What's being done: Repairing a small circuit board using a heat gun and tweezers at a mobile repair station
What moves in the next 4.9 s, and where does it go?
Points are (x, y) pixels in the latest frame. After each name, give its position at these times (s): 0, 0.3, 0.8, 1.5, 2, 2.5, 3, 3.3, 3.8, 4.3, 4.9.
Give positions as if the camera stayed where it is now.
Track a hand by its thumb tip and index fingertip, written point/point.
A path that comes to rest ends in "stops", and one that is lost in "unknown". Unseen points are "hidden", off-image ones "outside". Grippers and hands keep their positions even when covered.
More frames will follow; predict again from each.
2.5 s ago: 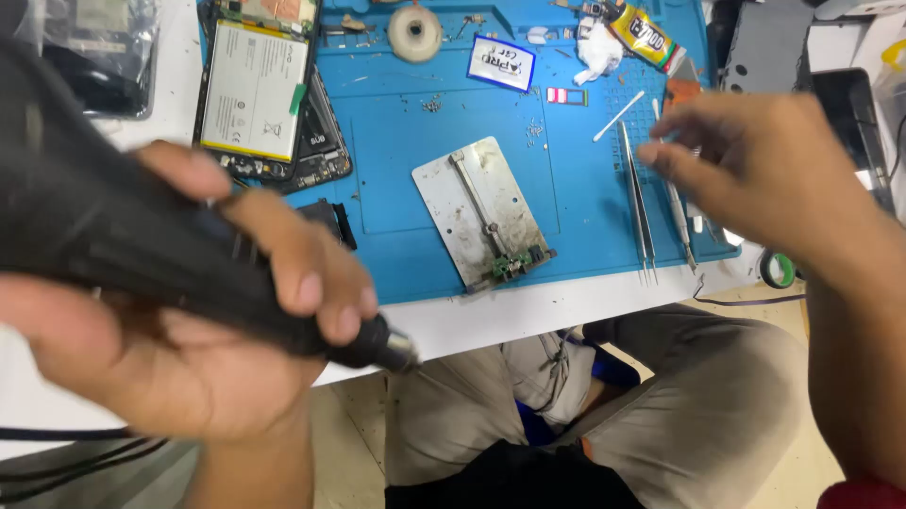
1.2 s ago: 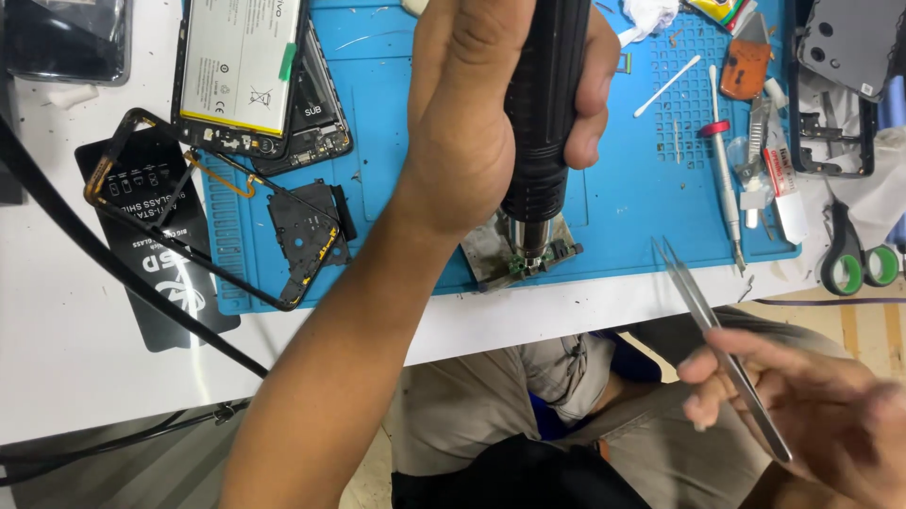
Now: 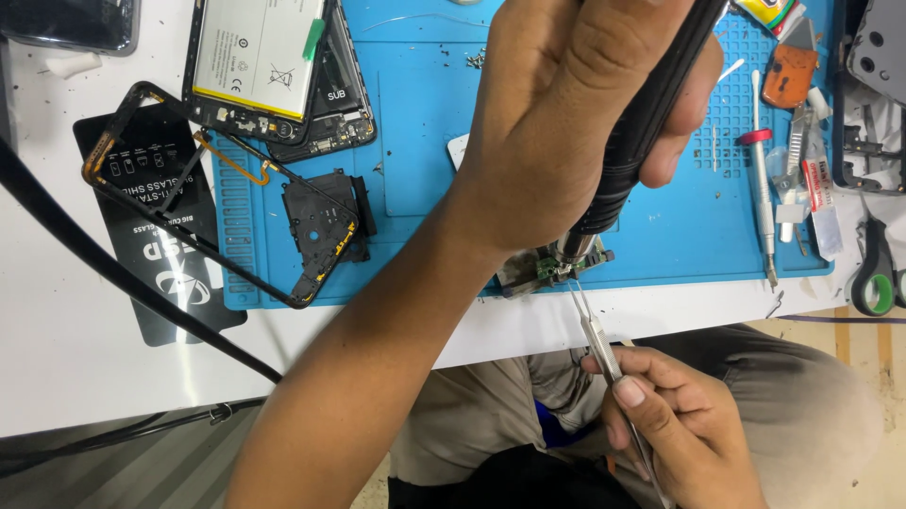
metal tweezers: (616, 385) (610, 382) (607, 379) (600, 374) (600, 374) (600, 375) (599, 375) (598, 375) (601, 377) stops
left hand: outside/(677, 103) outside/(683, 117) (669, 0)/(684, 121) (672, 8)/(684, 121) outside/(690, 123) (675, 0)/(691, 116) outside/(680, 98) outside/(684, 113) outside/(687, 108) outside/(678, 90) outside/(676, 104)
right hand: (622, 381)/(585, 360) (612, 377)/(580, 355) (612, 375)/(579, 356) (602, 372)/(575, 356) (600, 371)/(573, 361) (600, 371)/(572, 361) (597, 371)/(571, 363) (597, 373)/(570, 359) (598, 372)/(573, 363) (600, 370)/(572, 363) (606, 371)/(574, 366)

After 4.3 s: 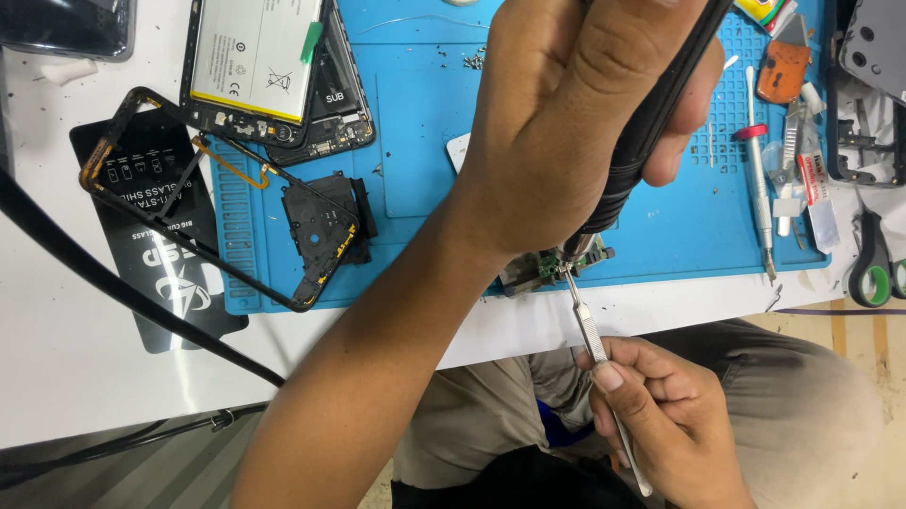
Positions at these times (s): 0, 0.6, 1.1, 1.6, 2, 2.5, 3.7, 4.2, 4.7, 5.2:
left hand: outside/(682, 85) outside/(680, 99) outside/(682, 105) outside/(676, 98) outside/(677, 106) outside/(688, 96) outside/(679, 91) outside/(680, 77) outside/(679, 91) outside/(676, 77)

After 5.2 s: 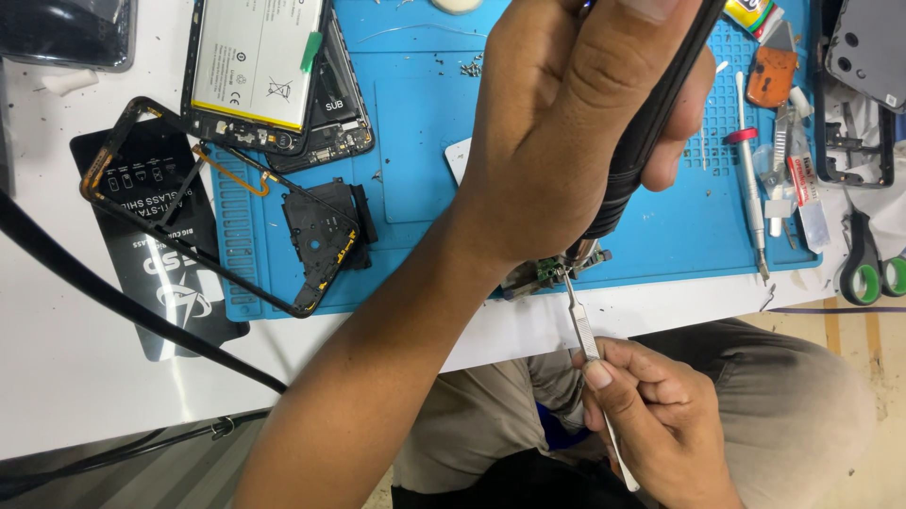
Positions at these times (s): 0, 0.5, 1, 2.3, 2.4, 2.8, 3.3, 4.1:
right hand: (594, 366)/(569, 360) (595, 363)/(566, 368) (594, 364)/(578, 398) (591, 366)/(572, 389) (593, 367)/(566, 357) (592, 368)/(567, 368) (589, 367)/(572, 387) (595, 365)/(567, 362)

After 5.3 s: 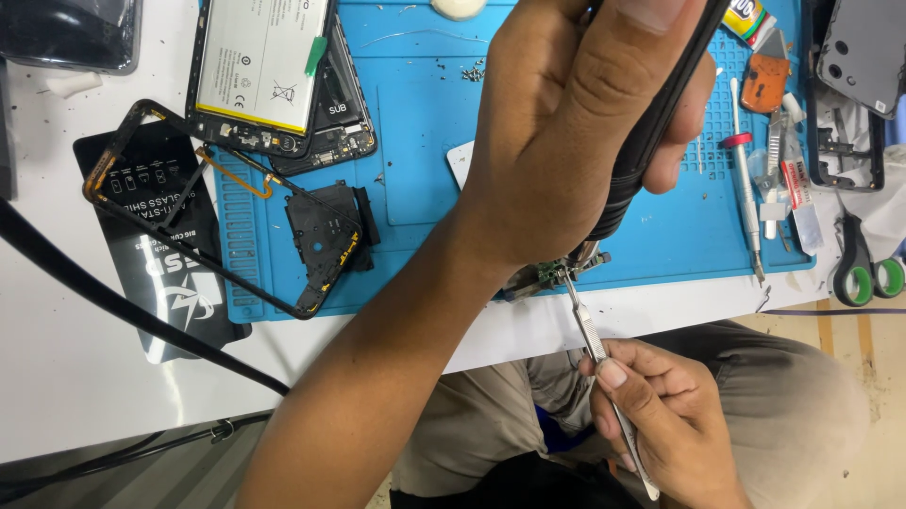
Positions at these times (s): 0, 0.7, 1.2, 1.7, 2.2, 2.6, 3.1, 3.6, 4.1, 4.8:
right hand: (609, 364)/(576, 369) (605, 368)/(573, 368) (597, 370)/(572, 362) (595, 369)/(570, 362) (595, 368)/(569, 359) (595, 364)/(574, 396) (604, 364)/(571, 367) stops

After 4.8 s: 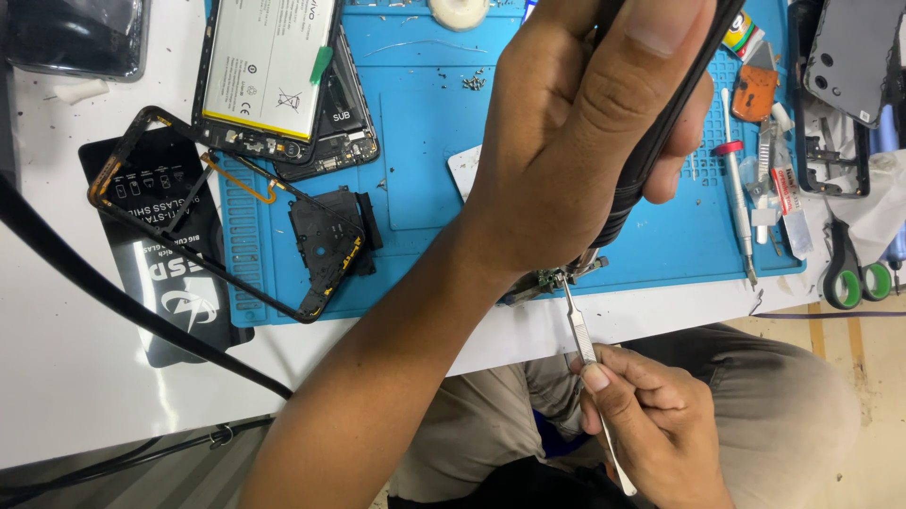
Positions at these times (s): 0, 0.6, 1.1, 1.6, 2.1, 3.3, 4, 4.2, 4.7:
black heat gun: (654, 133) (651, 132) (651, 131) (646, 128) outside outside outside outside outside
metal tweezers: (596, 380) (606, 383) (603, 381) (600, 381) (630, 406) hidden (725, 318) stops
metal circuit board holder: (463, 168) (463, 168) (463, 168) (463, 168) (463, 168) (505, 230) (525, 231) stops
left hand: (679, 9)/(684, 89) (675, 9)/(686, 77) (673, 13)/(687, 63) outside/(673, 78) (12, 488)/(100, 491) outside/(20, 494) (38, 479)/outside (37, 479)/outside (38, 471)/outside
right hand: (593, 371)/(566, 365) (607, 362)/(575, 370) (604, 361)/(576, 369) (601, 363)/(571, 370) (627, 391)/(595, 391) (553, 233)/(563, 248) (565, 218)/(591, 235) (554, 254)/(587, 275) (569, 258)/(602, 274)

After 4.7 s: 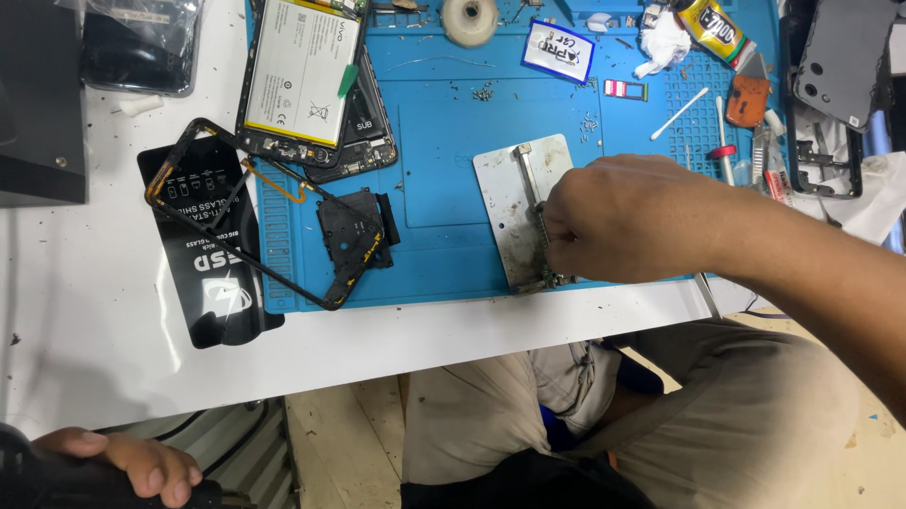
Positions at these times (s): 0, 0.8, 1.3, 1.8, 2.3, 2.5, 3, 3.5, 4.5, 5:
black heat gun: (78, 484) (78, 478) (73, 482) (71, 482) (69, 457) (66, 457) (68, 467) (53, 507) (59, 477) hidden
small green circuit board: (562, 279) (562, 279) (562, 279) (562, 279) (562, 279) (562, 279) (575, 259) (613, 245) stops
left hand: (94, 436)/(150, 493) (97, 434)/(156, 487) (91, 437)/(154, 491) (95, 436)/(154, 492) (102, 422)/(152, 489) (73, 449)/(100, 436) (82, 434)/(134, 473) (65, 456)/outside (78, 441)/(147, 498) (80, 442)/outside
right hand: (572, 246)/(602, 260) (564, 254)/(610, 264) (555, 220)/(593, 242) (535, 248)/(602, 262) (544, 253)/(604, 245) (539, 238)/(604, 245) (605, 258)/(577, 246) (652, 254)/(642, 233) (664, 228)/(603, 244) (631, 240)/(600, 238)

